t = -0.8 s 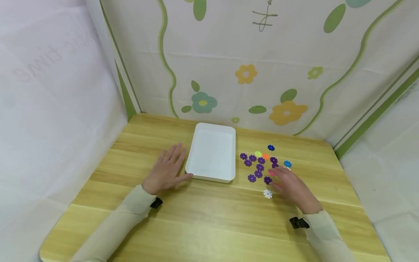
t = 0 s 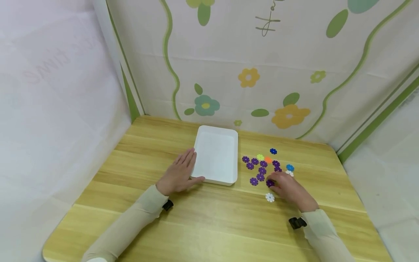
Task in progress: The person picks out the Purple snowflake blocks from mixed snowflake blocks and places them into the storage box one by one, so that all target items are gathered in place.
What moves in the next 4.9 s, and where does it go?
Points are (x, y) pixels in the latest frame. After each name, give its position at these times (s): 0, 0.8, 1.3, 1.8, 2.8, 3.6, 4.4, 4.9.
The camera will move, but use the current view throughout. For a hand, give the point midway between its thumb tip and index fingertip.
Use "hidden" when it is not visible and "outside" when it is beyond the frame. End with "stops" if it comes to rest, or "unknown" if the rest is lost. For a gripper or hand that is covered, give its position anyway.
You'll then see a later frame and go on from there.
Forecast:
purple snowflake block: (270, 183) (266, 177) (251, 164) (228, 159) (202, 168) stops
right hand: (270, 186) (268, 178) (253, 163) (229, 159) (204, 166) (220, 160) (255, 177) (253, 184)

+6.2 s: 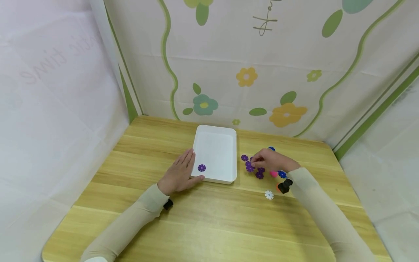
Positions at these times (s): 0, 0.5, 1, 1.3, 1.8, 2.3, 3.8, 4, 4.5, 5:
purple snowflake block: (250, 167) (232, 152) (211, 153) (205, 155) (203, 158) stops
right hand: (253, 168) (234, 151) (213, 151) (207, 154) (204, 156) (207, 157) (244, 158) (244, 158) (246, 160) (250, 150)

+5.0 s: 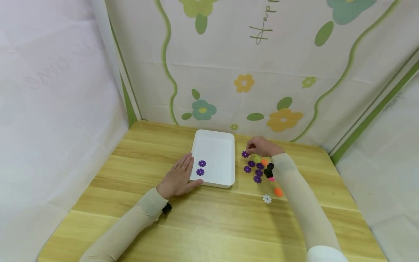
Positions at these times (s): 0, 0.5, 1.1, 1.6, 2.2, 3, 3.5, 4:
purple snowflake block: (245, 154) (232, 147) (210, 150) (204, 153) stops
right hand: (247, 154) (234, 146) (211, 148) (205, 152) (206, 154) (219, 151) (246, 154) (249, 166)

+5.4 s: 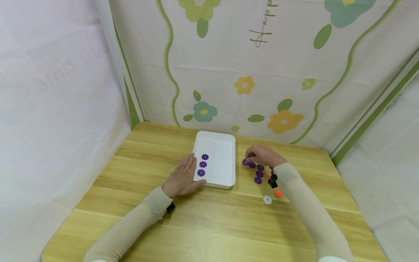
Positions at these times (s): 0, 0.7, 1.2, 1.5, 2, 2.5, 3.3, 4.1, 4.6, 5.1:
purple snowflake block: (245, 162) (229, 145) (214, 145) (207, 148) stops
right hand: (247, 162) (231, 145) (216, 145) (210, 147) (208, 148) (210, 149) (250, 155) (251, 167) (249, 168) (249, 159)

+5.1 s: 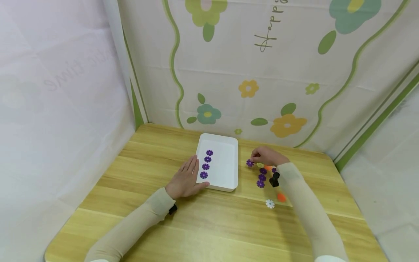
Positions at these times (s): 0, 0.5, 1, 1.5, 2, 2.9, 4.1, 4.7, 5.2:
purple snowflake block: (250, 163) (236, 149) (220, 144) (213, 144) stops
purple snowflake block: (262, 178) (262, 178) (262, 178) (262, 178) (262, 178) (262, 178) (262, 177) (262, 177) (257, 169)
right hand: (252, 162) (239, 148) (222, 145) (216, 144) (215, 146) (246, 149) (262, 180) (261, 178) (258, 168)

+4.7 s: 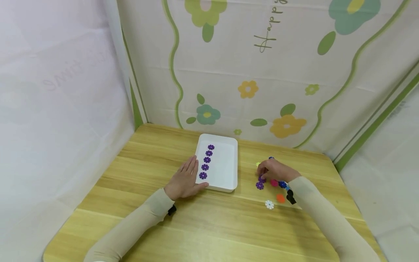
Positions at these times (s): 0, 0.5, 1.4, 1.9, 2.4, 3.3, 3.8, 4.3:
purple snowflake block: (261, 178) (256, 170) (225, 173) (224, 177) stops
right hand: (260, 179) (257, 169) (225, 172) (223, 176) (222, 177) (253, 178) (260, 186) (258, 188)

